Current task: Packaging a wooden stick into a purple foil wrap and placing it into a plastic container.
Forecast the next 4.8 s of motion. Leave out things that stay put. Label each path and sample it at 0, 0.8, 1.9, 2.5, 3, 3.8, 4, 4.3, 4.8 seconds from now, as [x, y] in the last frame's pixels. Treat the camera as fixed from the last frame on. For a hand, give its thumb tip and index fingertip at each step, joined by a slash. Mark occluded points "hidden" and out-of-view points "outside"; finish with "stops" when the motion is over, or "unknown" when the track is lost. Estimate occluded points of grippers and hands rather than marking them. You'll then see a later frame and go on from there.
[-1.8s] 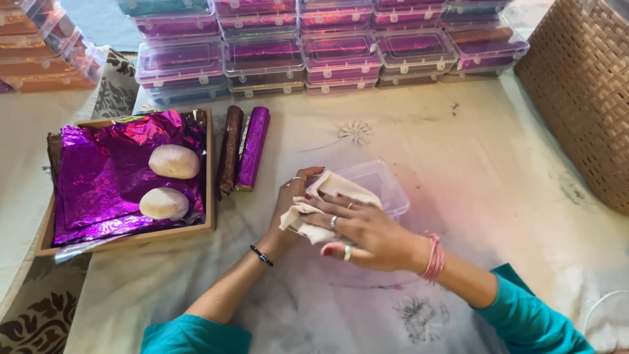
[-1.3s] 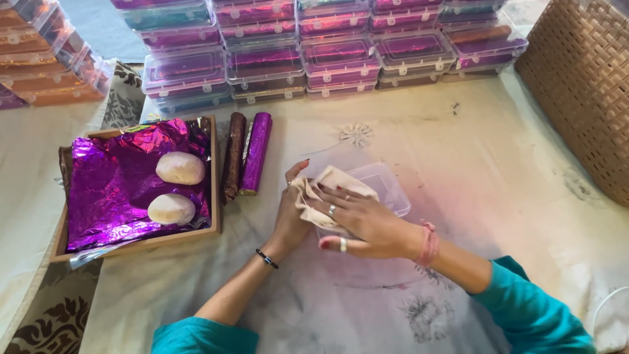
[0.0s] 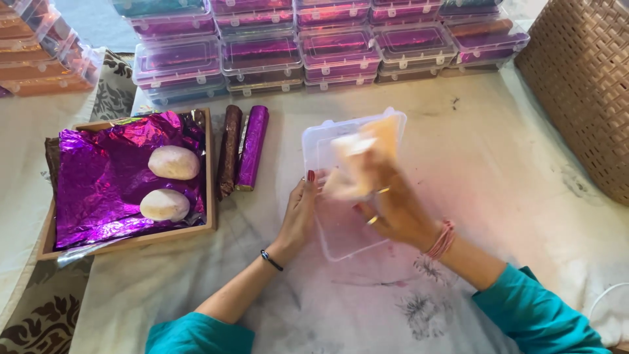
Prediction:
clear plastic hinged container: [354, 185] [353, 196] [332, 177] [348, 167] [351, 178] [326, 160] [330, 166] [339, 167] [349, 174]
cream wiping cloth: [362, 157] [363, 174] [349, 191] [337, 207] [396, 164] [352, 156] [367, 156] [330, 187] [318, 138]
left hand: [312, 178]/[331, 178] [304, 178]/[326, 176] [296, 178]/[311, 176] [293, 178]/[314, 165] [300, 178]/[328, 163] [308, 177]/[322, 162] [307, 172]/[326, 165] [293, 168]/[316, 162] [295, 174]/[329, 173]
right hand: [360, 203]/[363, 162] [363, 189]/[357, 158] [329, 246]/[343, 201] [335, 246]/[331, 205] [410, 164]/[403, 162] [350, 192]/[340, 165] [358, 190]/[350, 160] [328, 225]/[318, 192] [312, 164]/[291, 140]

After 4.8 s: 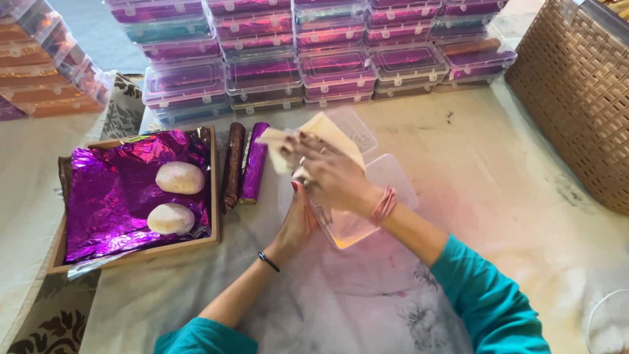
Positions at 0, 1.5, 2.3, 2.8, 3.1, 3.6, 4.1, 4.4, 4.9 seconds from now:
clear plastic hinged container: [346, 182] [349, 151] [349, 158] [339, 155] stops
cream wiping cloth: [314, 148] [416, 143] stops
purple foil-wrapped stick: [254, 163] [250, 153] [280, 163] [337, 185] [337, 189] [334, 193] [328, 174] [335, 178] [339, 177]
left hand: [294, 182]/[326, 182] [257, 169]/[250, 153] [286, 174]/[281, 156] [335, 197]/[338, 182] [340, 190]/[347, 186] [341, 204]/[336, 199] [321, 185]/[332, 154] [338, 183]/[352, 158] [345, 185]/[361, 165]
right hand: [309, 172]/[289, 150] [389, 161]/[378, 154] [353, 201]/[351, 194] [357, 178]/[353, 179] [357, 179]/[354, 181] [357, 185]/[364, 166] [383, 169]/[361, 153] [379, 167]/[362, 171] [375, 181]/[365, 175]

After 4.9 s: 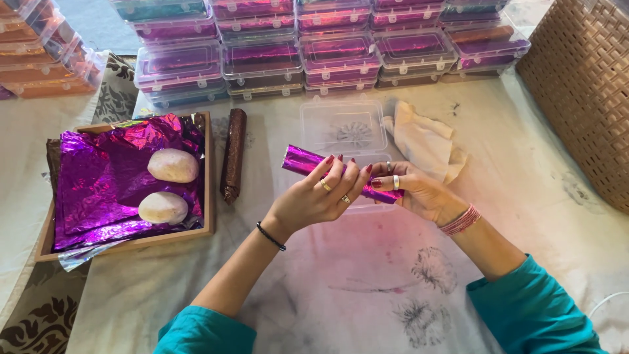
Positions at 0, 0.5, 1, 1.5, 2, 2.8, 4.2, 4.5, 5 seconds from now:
purple foil-wrapped stick: [342, 176] [375, 167] [353, 194] [349, 198] [343, 199] [352, 202] stops
brown foil-wrapped stick: [234, 154] [234, 154] [234, 154] [234, 154] [234, 154] [235, 150] [356, 161] [350, 174] [372, 168]
left hand: [348, 184]/[366, 164] [303, 153]/[279, 129] [308, 163]/[298, 139] [307, 162]/[298, 140] [307, 161]/[298, 139] [249, 151]/[235, 138] [331, 185]/[334, 137] [348, 182]/[362, 149] [296, 154]/[285, 135]
right hand: [379, 180]/[369, 173] [402, 172]/[392, 160] [380, 197]/[365, 185] [379, 203]/[360, 189] [354, 199]/[344, 190] [373, 178]/[362, 171] [415, 133]/[374, 150] [393, 157]/[378, 158] [400, 160]/[395, 155]

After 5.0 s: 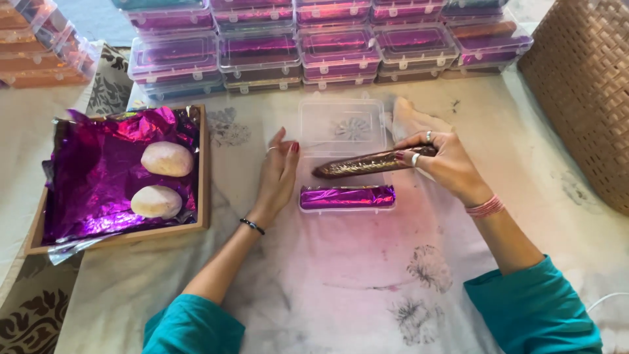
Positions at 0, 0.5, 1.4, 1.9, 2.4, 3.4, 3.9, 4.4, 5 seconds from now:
clear plastic hinged container: [345, 155] [346, 155] [347, 158] [354, 182] [352, 180] [342, 129] outside outside outside
purple foil-wrapped stick: [347, 198] [347, 198] [347, 198] [347, 198] [347, 198] [337, 145] hidden hidden hidden
brown foil-wrapped stick: [374, 162] [353, 170] [353, 176] [353, 176] [353, 176] hidden hidden hidden hidden
left hand: [297, 147]/[286, 127] [303, 155]/[298, 133] [304, 154]/[299, 133] [292, 151]/[312, 159] [359, 225]/[360, 169] [359, 191]/[360, 166] [355, 223]/[357, 188] [350, 224]/[352, 191] [346, 224]/[345, 192]
right hand: [402, 154]/[397, 148] [375, 171]/[368, 160] [378, 166]/[381, 147] [429, 134]/[397, 146] [385, 161]/[381, 154] [381, 156]/[373, 137] outside outside outside

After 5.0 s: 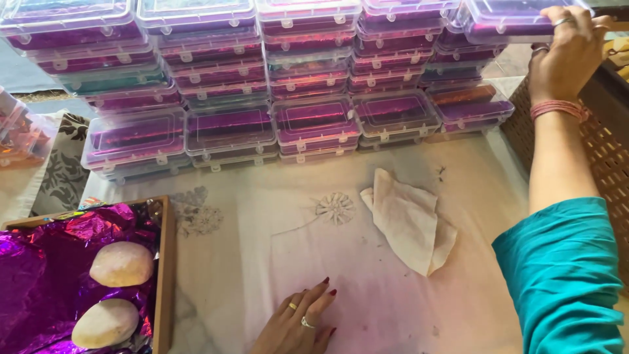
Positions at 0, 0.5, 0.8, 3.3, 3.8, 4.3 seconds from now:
clear plastic hinged container: [521, 20] [491, 18] [488, 10] hidden hidden hidden
left hand: [330, 329]/[328, 293] [333, 328]/[330, 292] [333, 328]/[330, 292] [327, 326]/[328, 294] [315, 343]/[315, 313] [308, 350]/[305, 315]
right hand: [563, 43]/[549, 27] [495, 48]/[530, 6] [473, 51]/[509, 3] unknown

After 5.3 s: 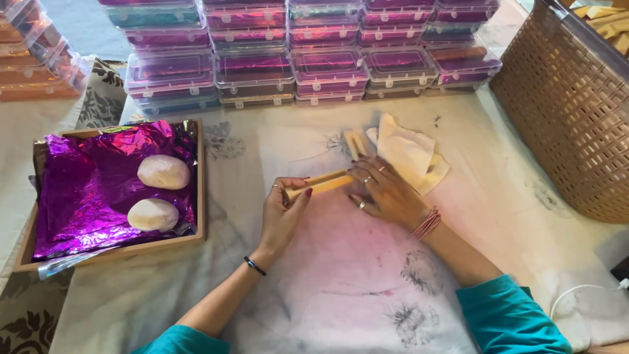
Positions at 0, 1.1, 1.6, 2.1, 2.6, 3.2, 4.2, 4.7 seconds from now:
cream wiping cloth: [409, 153] [409, 153] [409, 153] [409, 153] [401, 148] [333, 179] stops
grooved wooden stick: [319, 184] [328, 184] [353, 201] [520, 176] stops
grooved wooden stick: hidden [384, 157] [375, 176] [378, 177] [347, 183] hidden [315, 203] [314, 204]
left hand: [307, 191]/[304, 185] [320, 202]/[312, 184] [339, 215]/[328, 185] [370, 184]/[370, 139] [328, 196]/[323, 182] [315, 214]/[314, 198] [311, 216]/[304, 197] [312, 217]/[303, 196]
right hand: [354, 197]/[353, 169] [381, 167]/[386, 146] [360, 214]/[350, 189] [484, 166]/[499, 145] [417, 171]/[419, 168] [333, 213]/[331, 195] [329, 215]/[321, 198] [328, 214]/[321, 199]

